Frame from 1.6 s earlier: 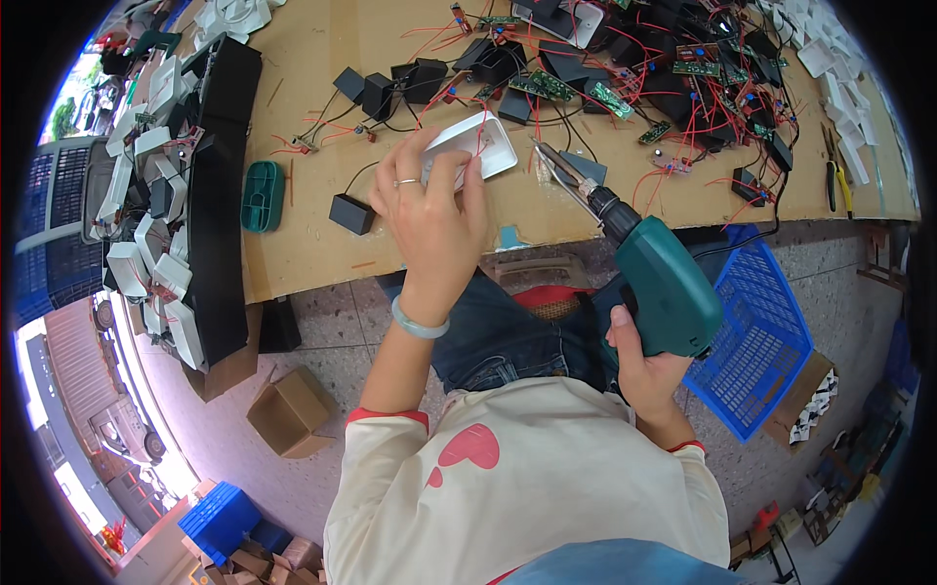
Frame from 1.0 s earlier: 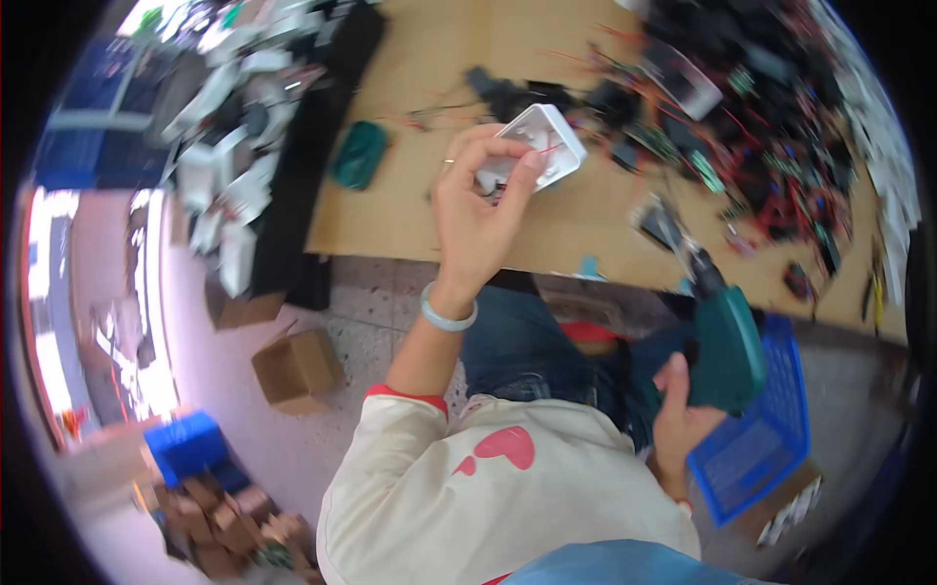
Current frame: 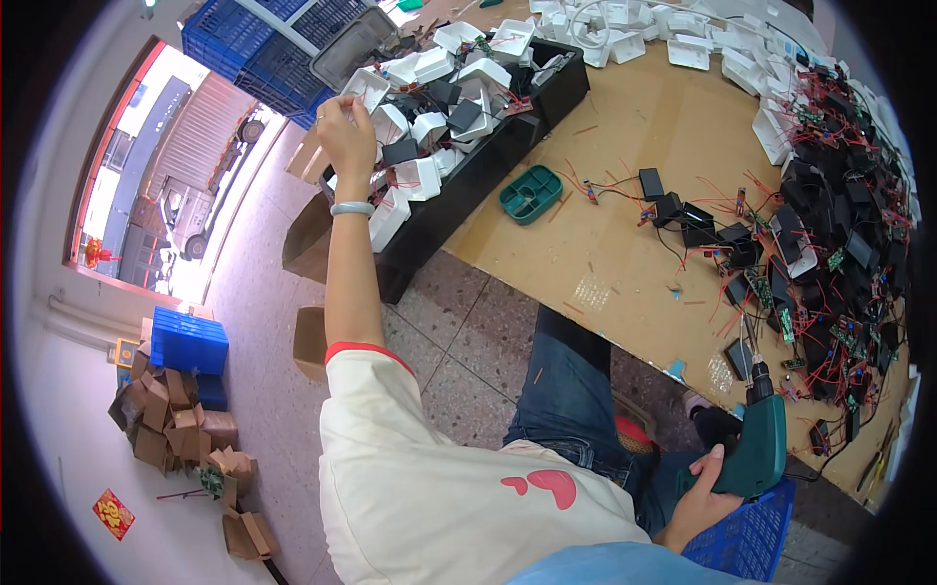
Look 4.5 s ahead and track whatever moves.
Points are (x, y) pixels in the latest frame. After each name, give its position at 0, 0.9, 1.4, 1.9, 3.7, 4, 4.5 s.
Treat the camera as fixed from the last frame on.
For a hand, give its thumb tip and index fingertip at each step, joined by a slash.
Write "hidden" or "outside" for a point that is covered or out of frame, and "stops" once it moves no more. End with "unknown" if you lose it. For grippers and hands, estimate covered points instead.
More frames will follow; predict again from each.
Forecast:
green soldering gun: (758, 442) (729, 466) (707, 459) (707, 455) (750, 487) stops
left hand: (359, 98)/(352, 100) (683, 323)/(684, 312) (688, 329)/(687, 327) (689, 331)/(687, 327) (687, 329)/(687, 323) (689, 325)/(688, 316) (688, 317)/(686, 306)
right hand: (723, 446)/(719, 443) (688, 468)/(713, 454) (672, 462)/(691, 452) (673, 457)/(690, 448) (704, 480)/(732, 464) (715, 481)/(741, 465) (713, 481)/(739, 466)

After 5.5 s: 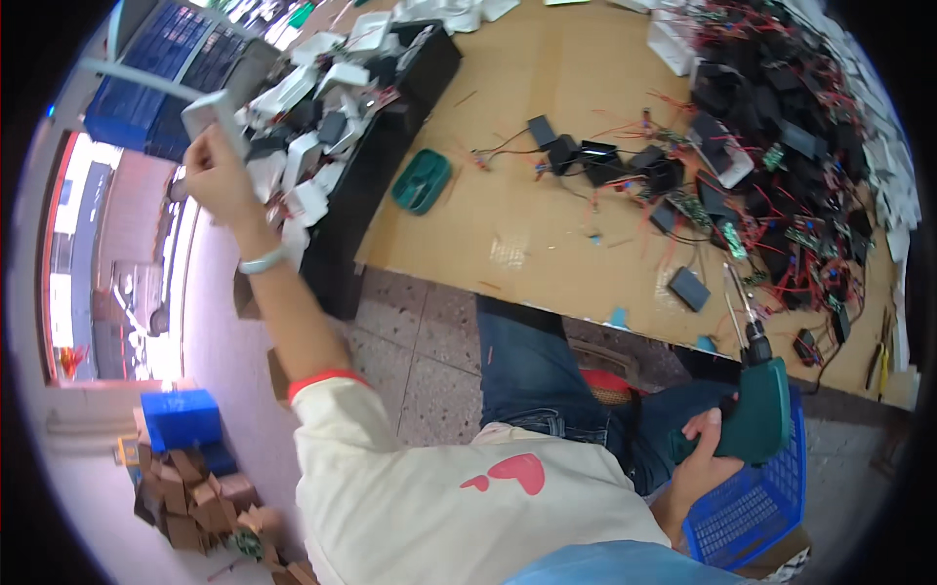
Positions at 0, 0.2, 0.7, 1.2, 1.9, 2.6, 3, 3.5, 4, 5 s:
green soldering gun: (760, 409) (762, 401) (825, 411) (865, 433) (869, 429) (854, 396) (807, 375) (794, 402) (774, 388) (765, 399)
white plastic casing: (214, 123) (237, 142) (245, 139) stops
white plastic casing: hidden hidden hidden hidden hidden (586, 98) (565, 117) (633, 248) (614, 246) (614, 246)
black battery with wired circuit board: (562, 154) (562, 154) (562, 154) (562, 154) (562, 154) (562, 154) (562, 154) (562, 154) (562, 154) (452, 202)
bunch of white plastic casings: hidden hidden hidden (654, 9) (656, 24) (638, 88) (609, 83) stops
left hand: (215, 125)/(221, 129) (236, 140)/(232, 150) (513, 23)/(488, 13) outside outside (603, 116)/(612, 93) (601, 141)/(579, 68) (629, 285)/(663, 238) (546, 146)/(543, 132) (387, 133)/(403, 116)
right hand: (715, 410)/(731, 390) (721, 403)/(738, 383) (786, 400)/(799, 382) (840, 409)/(845, 408) (845, 405)/(852, 398) (822, 386)/(815, 389) (761, 379)/(777, 352) (747, 404)/(766, 378) (723, 397)/(742, 367) (713, 413)/(727, 385)

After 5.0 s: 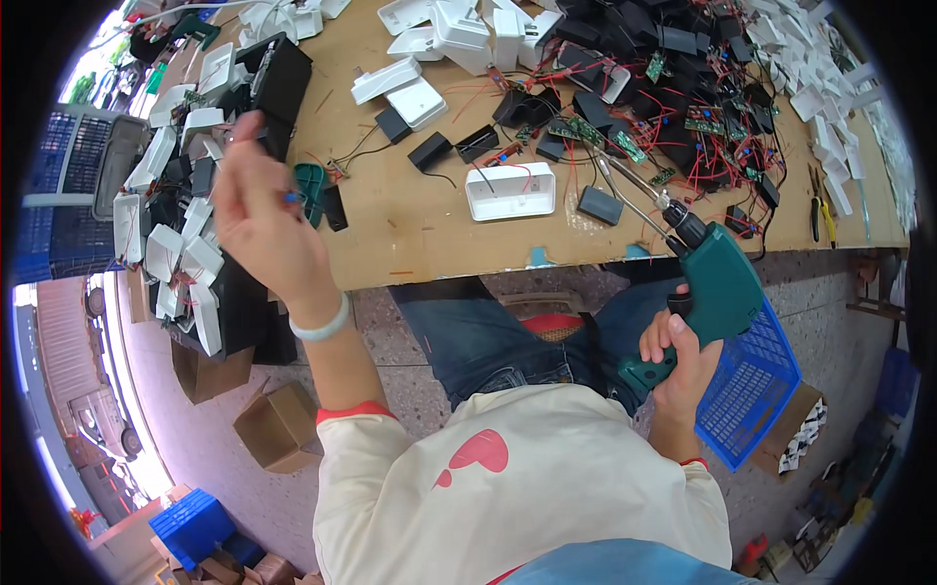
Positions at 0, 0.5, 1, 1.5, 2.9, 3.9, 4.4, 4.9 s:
green soldering gun: (719, 284) (665, 322) (627, 310) (611, 300) (595, 306) (660, 340) (654, 333) (641, 321)
white plastic casing: (511, 192) (513, 187) (517, 185) (519, 184) (521, 183) (516, 180) (521, 184) (534, 187)
black battery with wired circuit board: (334, 208) (420, 262) stops
left hand: (246, 164)/(257, 140) (514, 206)/(517, 197) (517, 200)/(521, 185) (521, 198)/(524, 182) (520, 194)/(524, 176) (511, 184)/(510, 172) (517, 196)/(511, 185) (534, 201)/(526, 194)
right hand: (671, 315)/(674, 284) (621, 344)/(636, 317) (592, 329)/(608, 309) (578, 322)/(599, 298) (573, 328)/(593, 305) (611, 348)/(616, 339) (608, 344)/(615, 331) (599, 339)/(611, 319)

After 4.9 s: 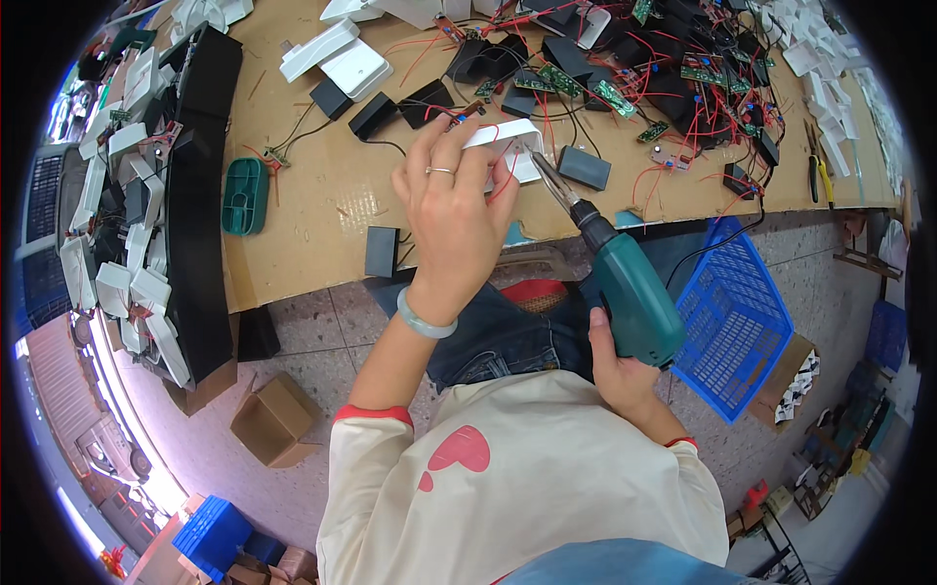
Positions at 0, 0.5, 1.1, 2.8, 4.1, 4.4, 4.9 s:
green soldering gun: (634, 295) (624, 284) (623, 285) (612, 277) (648, 312) (652, 315) (641, 311)
right hand: (588, 318)/(600, 295) (583, 305)/(594, 285) (582, 304)/(597, 284) (577, 300)/(597, 274) (593, 331)/(608, 310) stops

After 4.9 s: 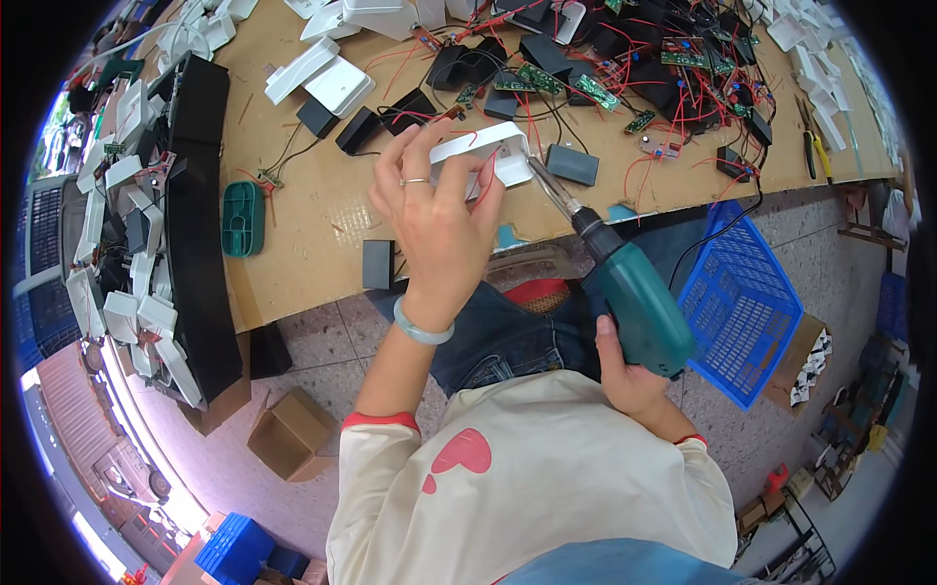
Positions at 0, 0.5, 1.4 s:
green soldering gun: (643, 304) (617, 282) (609, 279)
right hand: (595, 324)/(606, 301) (578, 307)/(592, 283) (581, 303)/(602, 272)

